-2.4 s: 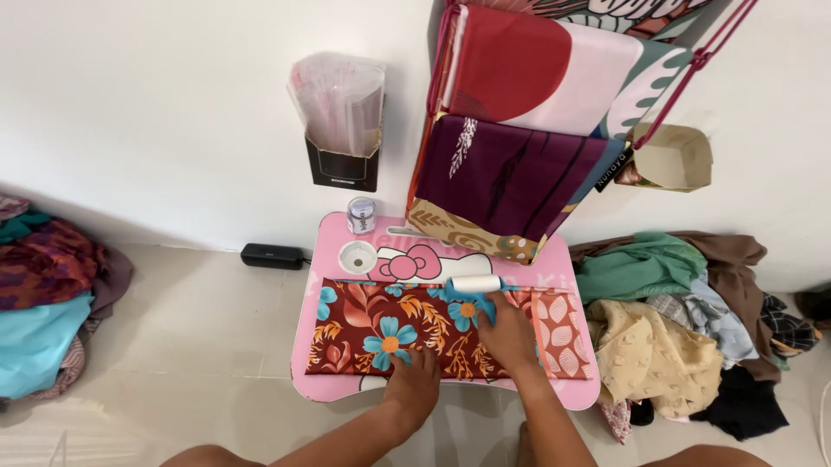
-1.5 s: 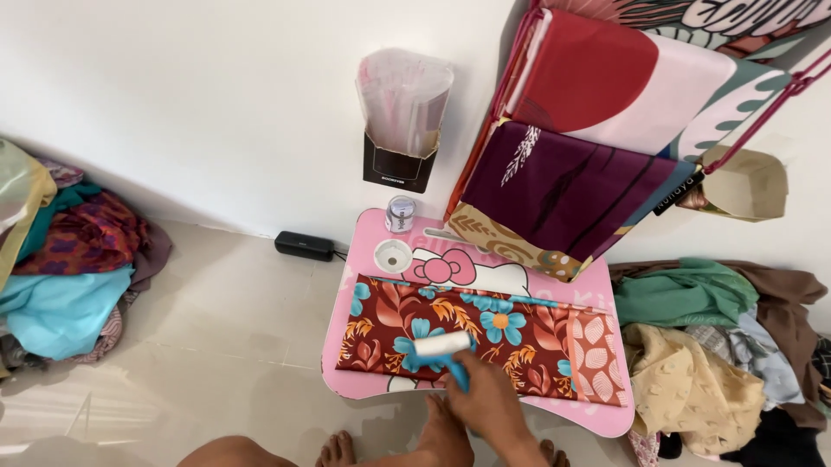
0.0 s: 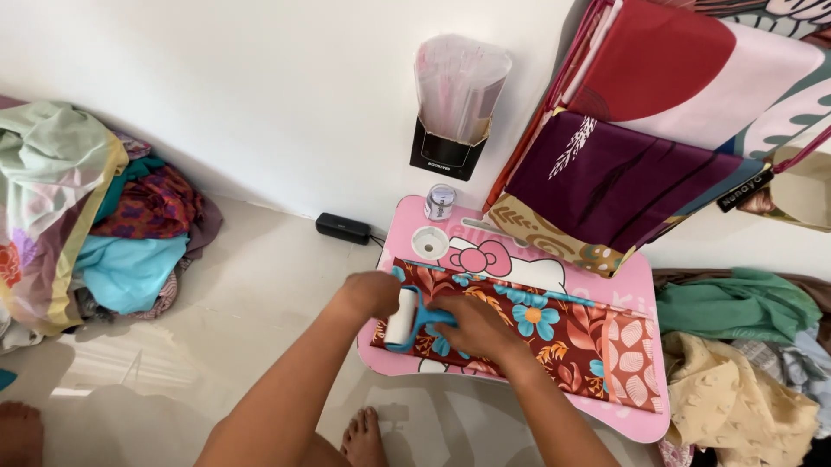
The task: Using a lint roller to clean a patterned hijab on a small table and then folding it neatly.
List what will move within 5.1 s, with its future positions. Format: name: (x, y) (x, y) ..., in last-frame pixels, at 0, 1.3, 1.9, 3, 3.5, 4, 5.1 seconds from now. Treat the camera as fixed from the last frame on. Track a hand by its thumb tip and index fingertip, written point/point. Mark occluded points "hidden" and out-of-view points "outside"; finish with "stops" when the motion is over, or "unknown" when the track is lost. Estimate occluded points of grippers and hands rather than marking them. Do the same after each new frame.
blue-handled lint roller: (415, 318) (622, 361) (668, 376) (593, 349) (564, 334) (537, 296) (454, 288)
left hand: (385, 302)/(389, 301) (407, 312)/(400, 304) (398, 341)/(396, 306) (399, 324)/(400, 300) (404, 327)/(403, 299) (408, 322)/(402, 298) (404, 300)/(391, 284)
right hand: (439, 327)/(430, 312) (661, 375)/(646, 358) (720, 391)/(694, 373) (598, 373)/(601, 364) (571, 355)/(570, 352) (535, 317)/(541, 315) (450, 314)/(455, 292)

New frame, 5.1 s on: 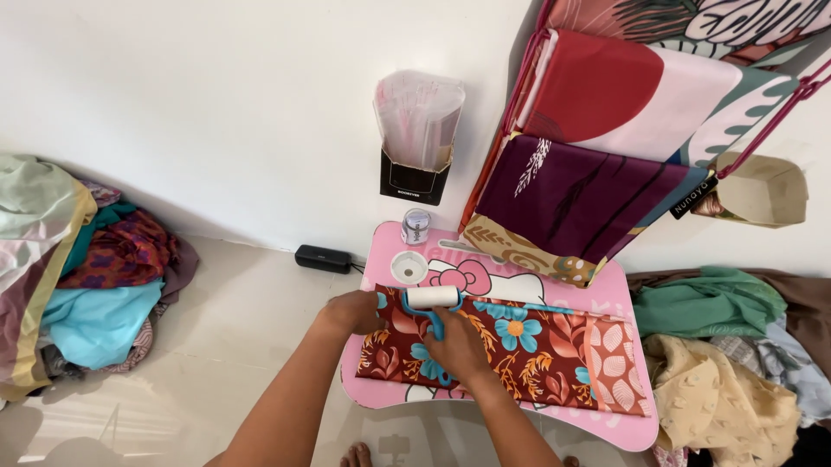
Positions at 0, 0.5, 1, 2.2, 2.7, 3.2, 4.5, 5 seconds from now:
blue-handled lint roller: (432, 307) (416, 324) (416, 319) (434, 345) (535, 350) (574, 370) (571, 346) (609, 346)
left hand: (386, 324)/(372, 309) (374, 306)/(361, 294) (373, 305)/(358, 295) (370, 330)/(369, 315) (393, 315)/(384, 308) (382, 369)/(380, 356) (415, 375)/(404, 329) (420, 363)/(407, 321)
right hand: (430, 334)/(434, 312) (416, 350)/(417, 329) (439, 327)/(429, 312) (462, 350)/(444, 339) (573, 360)/(554, 349) (610, 377)/(593, 365) (602, 352)/(586, 341) (649, 360)/(631, 339)

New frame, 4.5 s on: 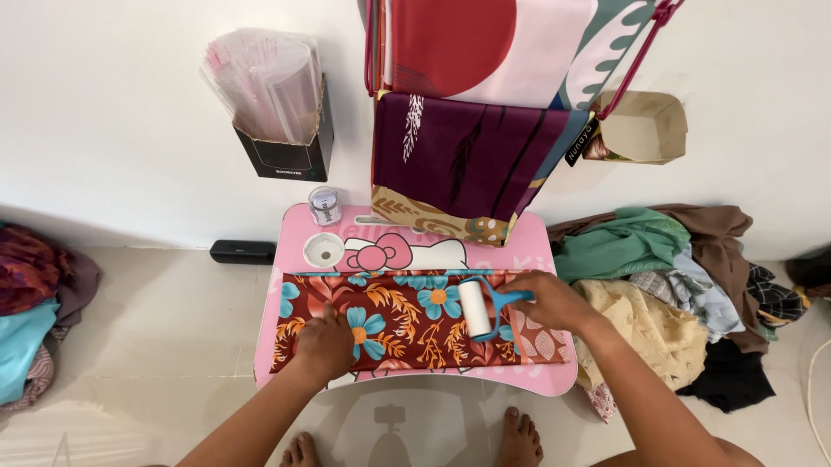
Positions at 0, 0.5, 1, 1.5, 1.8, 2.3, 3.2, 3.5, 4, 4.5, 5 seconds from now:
blue-handled lint roller: (487, 305) (524, 299) (522, 299) (458, 315) (437, 274) (393, 305) (346, 279) (327, 312) (334, 301) (465, 278) (486, 307)
left hand: (351, 360)/(333, 317) (351, 348)/(332, 308) (331, 329)/(326, 313) (323, 319)/(323, 310) (326, 315)/(320, 294) (305, 329)/(301, 318) (282, 305)/(270, 300) (281, 307)/(272, 303) (316, 332)/(317, 331) (320, 320)/(322, 320) (322, 331)/(318, 306)
right hand: (516, 306)/(501, 297) (559, 306)/(543, 288) (549, 300)/(537, 292) (474, 334)/(468, 320) (443, 292)/(445, 281) (398, 330)/(400, 313) (344, 298)/(354, 285) (327, 336)/(336, 321) (362, 298)/(346, 287) (492, 274)/(479, 269) (513, 297)/(494, 293)

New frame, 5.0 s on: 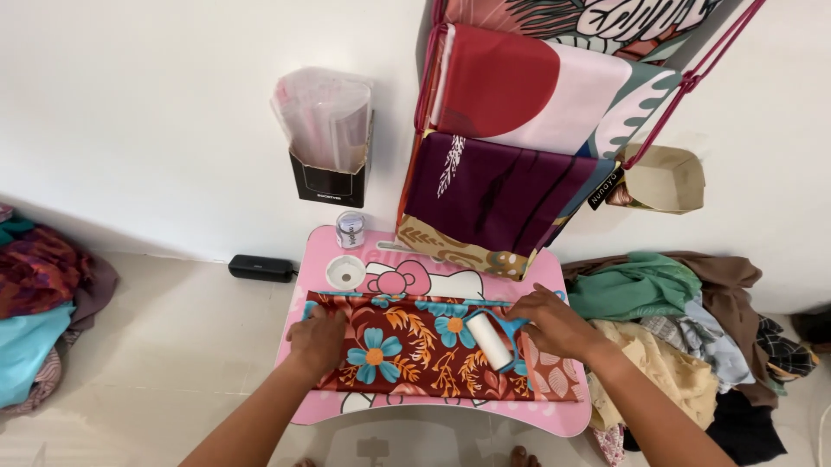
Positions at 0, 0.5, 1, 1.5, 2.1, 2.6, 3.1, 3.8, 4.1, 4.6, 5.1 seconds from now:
blue-handled lint roller: (500, 336) (534, 308) (549, 349) (438, 348) (311, 352) (463, 350) (544, 352) (578, 338) (616, 267) (669, 193) (669, 210)
left hand: (333, 346)/(331, 322) (327, 354)/(325, 321) (323, 363)/(325, 312) (314, 326)/(316, 315) (295, 309)/(292, 295) (343, 347)/(341, 340) (330, 354)/(335, 327) (313, 358)/(327, 313) (309, 355)/(324, 317) (305, 328)/(309, 311) (321, 297)/(316, 294)
right hand: (527, 328)/(508, 323) (561, 302)/(545, 297) (583, 356)/(565, 345) (468, 353)/(454, 341) (341, 356)/(330, 343) (495, 355)/(480, 343) (583, 356)/(566, 343) (622, 348)/(598, 333) (652, 297)/(647, 269) (673, 223)/(692, 210) (654, 251)/(661, 249)

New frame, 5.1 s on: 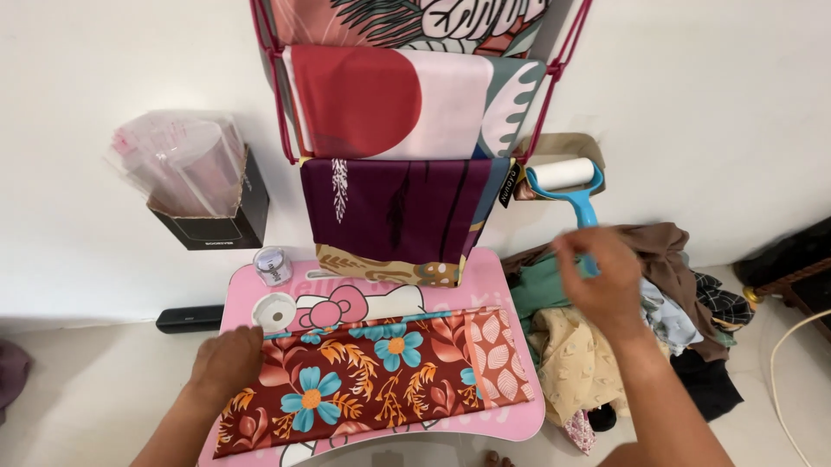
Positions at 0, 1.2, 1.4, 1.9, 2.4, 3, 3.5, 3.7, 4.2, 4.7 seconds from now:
left hand: (251, 349)/(247, 347) (267, 348)/(271, 342) (267, 354)/(266, 345) (251, 346)/(249, 346) (246, 348)/(248, 346) (240, 351)/(245, 347) (245, 357)/(247, 347) (242, 355)/(244, 348) (225, 354)/(231, 348) (227, 372)/(232, 362)
right hand: (558, 245)/(563, 241) (503, 324)/(501, 317) (503, 323)/(502, 317) (504, 316)/(502, 311) (504, 319)/(500, 315) (508, 320)/(504, 314) (506, 319)/(502, 311) (508, 321)/(503, 313) (513, 322)/(511, 314) (515, 328)/(514, 329)

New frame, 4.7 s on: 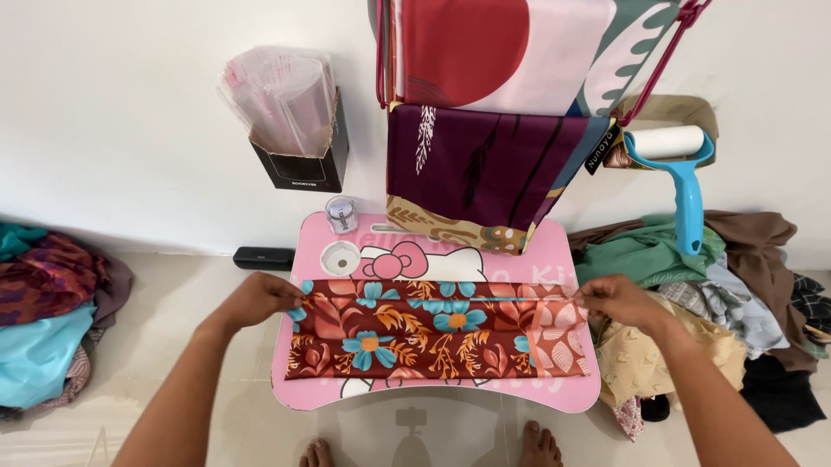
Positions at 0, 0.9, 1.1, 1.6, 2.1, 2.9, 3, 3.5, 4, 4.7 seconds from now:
maroon floral hijab with blue flowers: (436, 332) (436, 333) (437, 331) (439, 334) (436, 332) (436, 332) (437, 332) (438, 333) (433, 297) (433, 277)
left hand: (295, 306)/(299, 298) (310, 291)/(311, 286) (306, 288)/(309, 281) (287, 309)/(291, 304) (305, 289)/(311, 282) (309, 292)/(313, 287) (311, 293)/(314, 288) (306, 289)/(308, 285) (256, 281)/(259, 277) (242, 285)/(251, 278)
right hand: (578, 302)/(576, 303) (561, 297)/(560, 287) (566, 293)/(565, 285) (586, 312)/(584, 311) (566, 291)/(567, 281) (560, 295)/(559, 288) (561, 295)/(560, 289) (568, 302)/(565, 293) (601, 301)/(589, 280) (615, 297)/(617, 292)

